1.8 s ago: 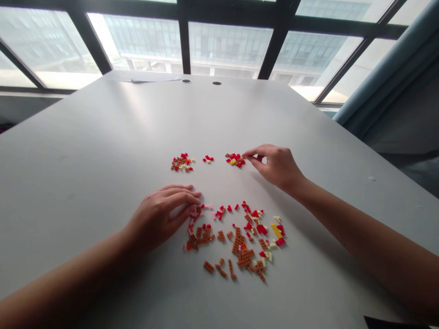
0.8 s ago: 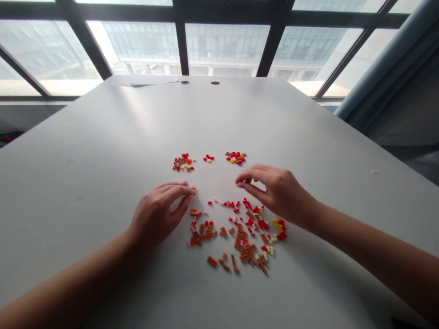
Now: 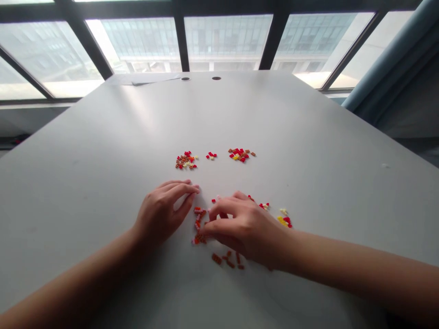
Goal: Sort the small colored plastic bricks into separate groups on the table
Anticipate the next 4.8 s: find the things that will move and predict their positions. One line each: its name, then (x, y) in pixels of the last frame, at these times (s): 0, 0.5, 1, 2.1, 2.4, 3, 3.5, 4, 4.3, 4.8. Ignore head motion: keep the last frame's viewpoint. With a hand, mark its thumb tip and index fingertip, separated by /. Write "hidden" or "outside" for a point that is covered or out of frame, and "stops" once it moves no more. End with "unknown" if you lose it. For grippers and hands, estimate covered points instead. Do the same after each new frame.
small orange brick: hidden hidden (180, 261) (173, 266) (173, 266) (175, 268) (195, 244) stops
left hand: (191, 194)/(197, 193) (190, 193)/(197, 193) (192, 238)/(196, 242) (228, 158)/(228, 157) (230, 158)/(228, 159) (176, 260)/(178, 251) (192, 236)/(192, 245) (192, 208)/(194, 208) (194, 207)/(192, 211) (205, 225)/(207, 226)
right hand: (208, 230)/(204, 236) (206, 229)/(209, 231) (254, 214)/(245, 217) (254, 162)/(253, 152) (250, 158)/(245, 152) (254, 167)/(248, 167) (235, 161)/(232, 160) (234, 157)/(232, 158) (233, 156)/(232, 157) (249, 196)/(247, 200)

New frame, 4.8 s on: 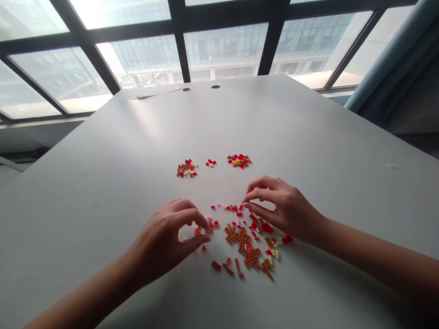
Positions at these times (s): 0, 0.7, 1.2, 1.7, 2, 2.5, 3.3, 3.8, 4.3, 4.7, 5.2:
small brown brick: hidden hidden hidden hidden (220, 234) (227, 231) (253, 168) stops
wide brown brick: (216, 266) (216, 266) (216, 266) (216, 266) (216, 266) (216, 266) (216, 266) (216, 266) (216, 266) (217, 262) (218, 257)
left hand: (205, 232)/(206, 232) (219, 262)/(232, 242) (209, 242)/(213, 228) (212, 244)/(216, 228) (212, 230)/(218, 233) (220, 228)/(221, 228) (203, 219)/(206, 220) (197, 213)/(202, 212) (199, 219)/(212, 219) (223, 257)/(242, 235) (229, 275)/(242, 244)
right hand: (247, 202)/(246, 205) (255, 214)/(250, 215) (257, 236)/(239, 231) (254, 249)/(235, 231) (258, 230)/(239, 222) (242, 231)/(238, 229) (258, 169)/(255, 169) (264, 174)/(259, 173) (260, 214)/(250, 215) (261, 220)/(250, 220) (267, 228)/(249, 232)

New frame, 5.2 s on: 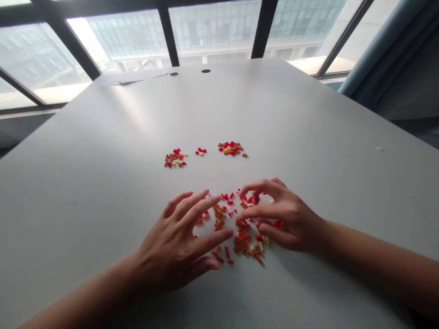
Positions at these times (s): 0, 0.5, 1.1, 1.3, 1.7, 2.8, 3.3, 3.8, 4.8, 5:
left hand: (219, 264)/(233, 232) (206, 241)/(215, 215) (206, 236)/(211, 212) (204, 230)/(210, 209) (204, 231)/(207, 211) (213, 243)/(222, 247) (208, 242)/(226, 239) (202, 241)/(222, 243) (207, 245)/(220, 242) (206, 246)/(214, 247)
right hand: (258, 215)/(240, 220) (258, 210)/(241, 215) (259, 209)/(241, 216) (261, 212)/(245, 224) (262, 205)/(247, 220) (271, 195)/(247, 203) (269, 197)/(244, 195) (273, 198)/(254, 212) (285, 189)/(269, 211) (286, 190)/(277, 215)

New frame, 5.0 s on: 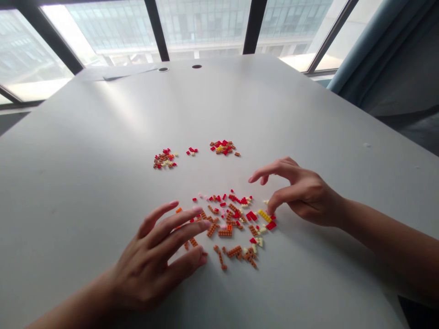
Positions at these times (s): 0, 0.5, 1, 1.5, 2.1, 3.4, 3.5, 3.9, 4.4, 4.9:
long yellow brick: (264, 217) (256, 253) stops
tiny pink brick: hidden hidden hidden hidden hidden (181, 222) (175, 211) (157, 184) (161, 183) (163, 187)
left hand: (199, 252)/(207, 253) (200, 253)/(207, 252) (199, 251)/(212, 248) (203, 247)/(194, 201) (209, 260)/(202, 198) (175, 219)/(178, 222) (169, 207)/(171, 210) (154, 182)/(153, 185) (155, 183)/(157, 182) (158, 184)/(158, 187)
right hand: (280, 190)/(271, 215) (284, 182)/(268, 206) (276, 187)/(249, 202) (257, 199)/(232, 190) (225, 205)/(209, 190) (198, 212)/(194, 216) (200, 209)/(194, 213) (198, 214)/(195, 215) (200, 211)/(197, 213) (197, 217)/(196, 218)

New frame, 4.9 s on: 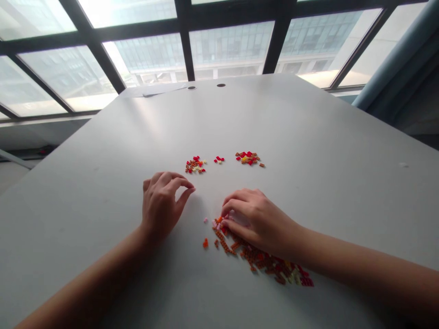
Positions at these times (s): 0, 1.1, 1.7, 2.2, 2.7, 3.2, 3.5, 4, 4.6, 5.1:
tiny pink brick: (194, 189) (195, 191) (188, 182) stops
tiny brown brick: hidden hidden hidden hidden (210, 200) (199, 183) (195, 186) (192, 184) stops
tiny pink brick: hidden hidden hidden hidden hidden hidden hidden hidden (217, 227) (214, 209)
left hand: (190, 186)/(189, 189) (191, 188)/(191, 191) (183, 180)/(183, 183) (181, 181)/(182, 181) (203, 207)/(202, 208) (203, 203)/(204, 207) (179, 184)/(182, 186) (185, 185)/(185, 186) (185, 182)/(181, 186) (210, 209)/(211, 211)
right hand: (224, 220)/(223, 220) (228, 217)/(223, 220) (215, 220)/(210, 223) (215, 223)/(209, 223) (212, 200)/(212, 202) (201, 183)/(199, 187) (197, 186)/(197, 187) (217, 186)/(214, 189) (220, 224)/(218, 231) (215, 209)/(216, 212)

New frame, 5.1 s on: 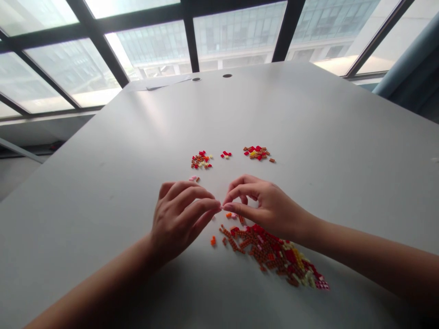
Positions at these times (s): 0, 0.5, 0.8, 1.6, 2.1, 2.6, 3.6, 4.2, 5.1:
tiny pink brick: (222, 207) (192, 182) stops
thin brown brick: hidden hidden hidden (232, 214) (210, 194) (189, 181) hidden hidden hidden
thin brown brick: hidden hidden hidden hidden hidden hidden (231, 218) (216, 202) (184, 176)
left hand: (217, 206)/(218, 209) (189, 181)/(186, 182) (188, 181)/(186, 183) (215, 205)/(212, 207) (205, 193)/(205, 196) (186, 180)/(183, 183) (226, 214)/(224, 215) (211, 200)/(212, 203) (180, 177)/(179, 177)
right hand: (222, 206)/(223, 209) (244, 210)/(239, 214) (241, 233)/(237, 236) (239, 212)/(232, 216) (239, 214)/(233, 216) (242, 250)/(247, 254) (239, 215)/(236, 219) (238, 215)/(236, 218) (258, 222)/(252, 230)

